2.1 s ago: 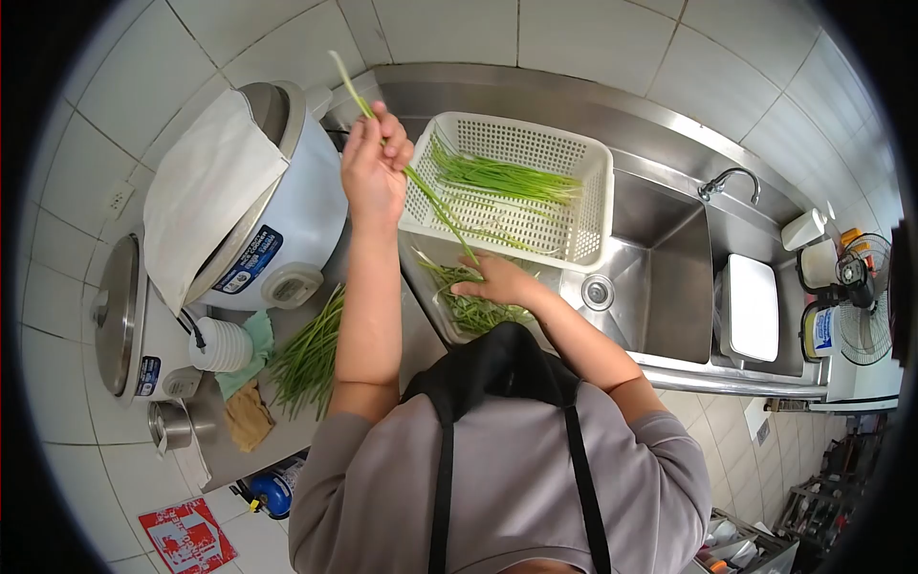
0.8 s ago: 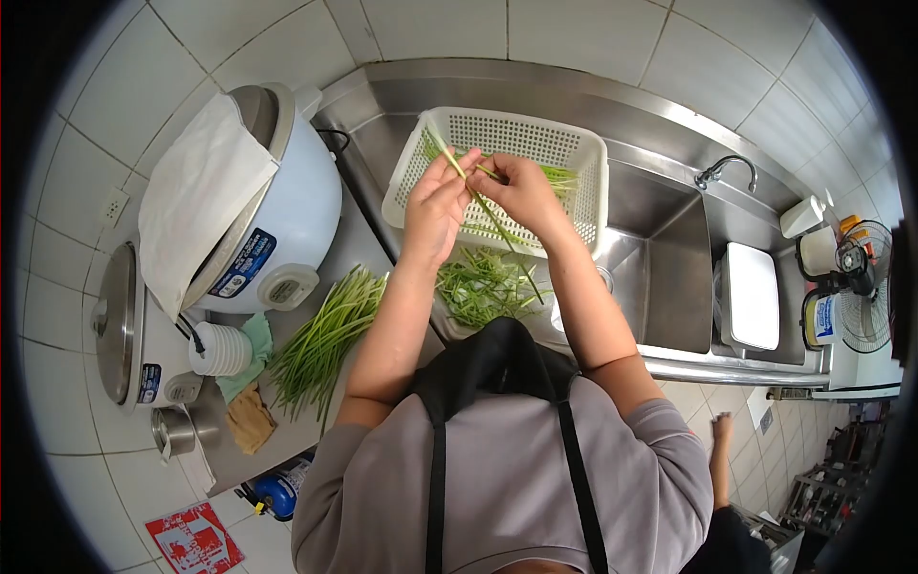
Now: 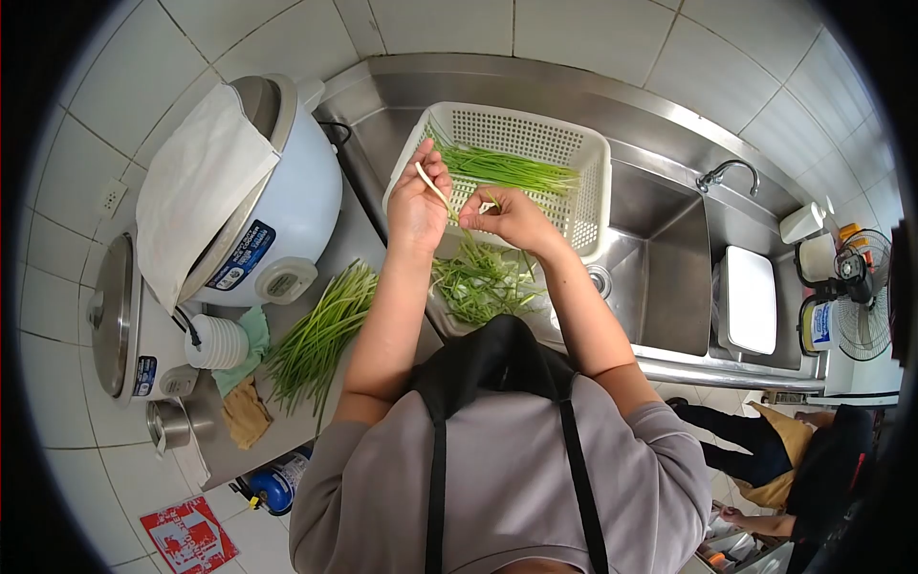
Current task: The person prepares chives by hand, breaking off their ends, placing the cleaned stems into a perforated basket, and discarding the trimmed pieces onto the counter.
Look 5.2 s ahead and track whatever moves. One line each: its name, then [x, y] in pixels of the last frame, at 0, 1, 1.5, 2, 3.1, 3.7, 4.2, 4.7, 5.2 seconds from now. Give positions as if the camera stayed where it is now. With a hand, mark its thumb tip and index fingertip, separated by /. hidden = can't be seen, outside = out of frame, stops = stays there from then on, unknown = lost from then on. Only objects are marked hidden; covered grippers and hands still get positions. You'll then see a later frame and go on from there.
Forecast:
green chive stalk with white end: [452, 214] [471, 191] [481, 188] [434, 199] [454, 208] [432, 233] [458, 206] [464, 220] [448, 247]
left hand: [425, 168]/[429, 144] [468, 193]/[467, 186] [475, 195]/[477, 190] [435, 199]/[439, 193] [452, 209]/[454, 211] [434, 215]/[438, 217] [466, 207]/[470, 204] [473, 227]/[468, 229] [463, 255]/[460, 259]
right hand: [463, 219]/[467, 218] [486, 190]/[480, 182] [487, 191]/[495, 187] [560, 187]/[564, 183] [468, 210]/[463, 199] [476, 224]/[474, 238] [479, 214]/[473, 226] [491, 222]/[495, 222] [530, 199]/[531, 201]

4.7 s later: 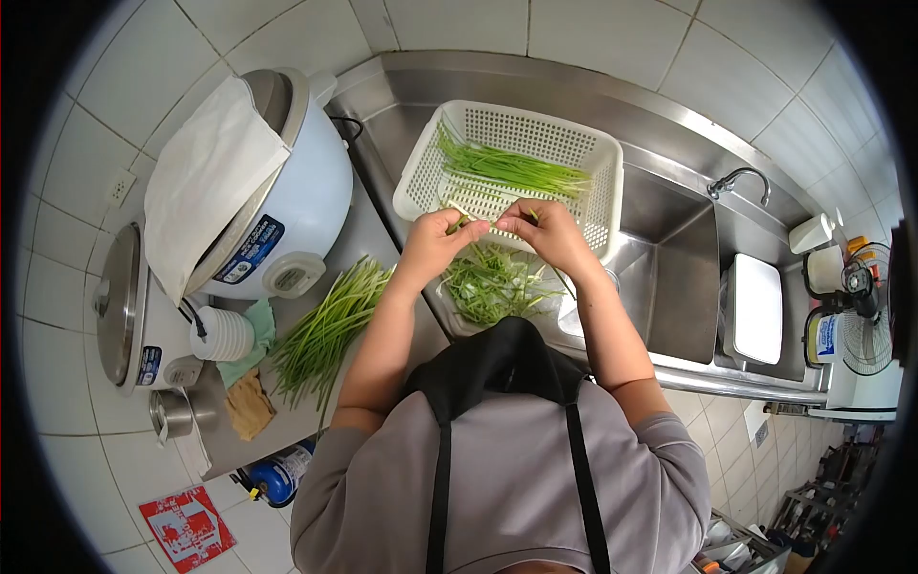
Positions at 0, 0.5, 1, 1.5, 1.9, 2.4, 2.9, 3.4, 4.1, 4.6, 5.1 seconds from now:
green chive stalk with white end: [475, 221] [458, 247] [454, 219] [367, 296] [454, 255] [454, 248] [357, 275] [335, 293] hidden hidden hidden
left hand: [483, 228]/[479, 230] [472, 256]/[469, 259] [431, 193]/[456, 200] [373, 266]/[382, 277] [461, 225]/[480, 230] [470, 224]/[473, 218] [379, 237]/[391, 234] [371, 276]/[364, 264] [360, 331]/[326, 294] [369, 326]/[326, 277] [451, 261]/[446, 223]
right hand: [502, 224]/[506, 224] [542, 202]/[543, 204] [459, 227]/[464, 226] [460, 203]/[462, 207] [464, 249]/[477, 248] [496, 241]/[504, 242] [503, 192]/[491, 203] [437, 186]/[405, 205] [542, 134]/[530, 134] [568, 182]/[566, 178] [573, 152]/[573, 151]

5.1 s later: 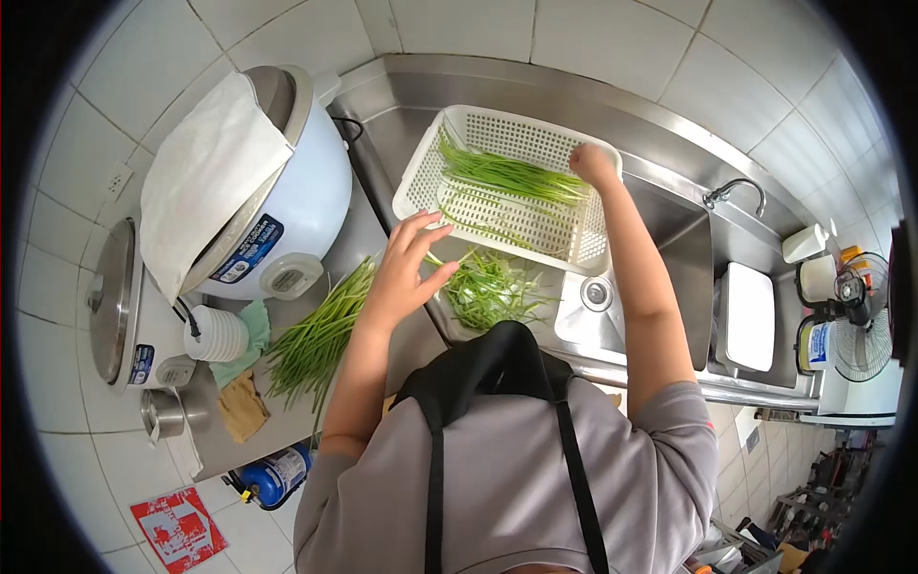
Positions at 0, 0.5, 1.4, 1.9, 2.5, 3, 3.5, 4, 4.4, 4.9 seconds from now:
green chive stalk with white end: hidden [527, 132] [494, 158] [496, 164] [449, 183] [411, 175] [364, 240] [316, 318] hidden hidden
pale outer chive leaf: hidden hidden [578, 147] [613, 147] hidden hidden hidden hidden hidden hidden
left hand: [454, 267]/[450, 229] [526, 138]/[525, 122] [472, 165]/[477, 169] [494, 160]/[506, 169] [429, 128]/[453, 133] [373, 114]/[385, 117] [287, 210]/[280, 224] [332, 301]/[330, 292] [372, 332]/[325, 283] [396, 295]/[363, 245]
right hand: [573, 160]/[573, 160] [571, 93]/[571, 78] [580, 150]/[581, 154] [616, 157]/[609, 156] [486, 228]/[477, 227] [475, 271]/[462, 281] [479, 242]/[477, 247] [498, 286]/[493, 271] [552, 176]/[560, 176] [564, 177]/[562, 173]

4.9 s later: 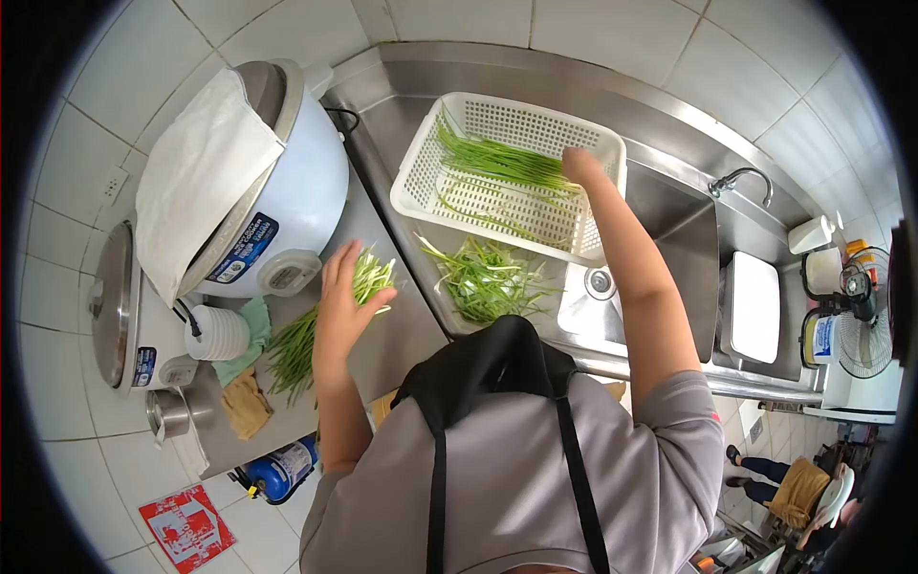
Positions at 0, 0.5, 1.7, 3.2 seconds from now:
green chive stalk with white end: hidden [518, 150] [473, 151] [468, 138]
green chive stalk with white end: hidden hidden [542, 166] [472, 139]
left hand: [393, 292]/[358, 242] [473, 205]/[475, 177] [485, 144]/[481, 139] [468, 121]/[477, 122]
right hand: [566, 165]/[564, 161] [562, 137]/[560, 132] [568, 172]/[571, 159] [499, 213]/[498, 208]

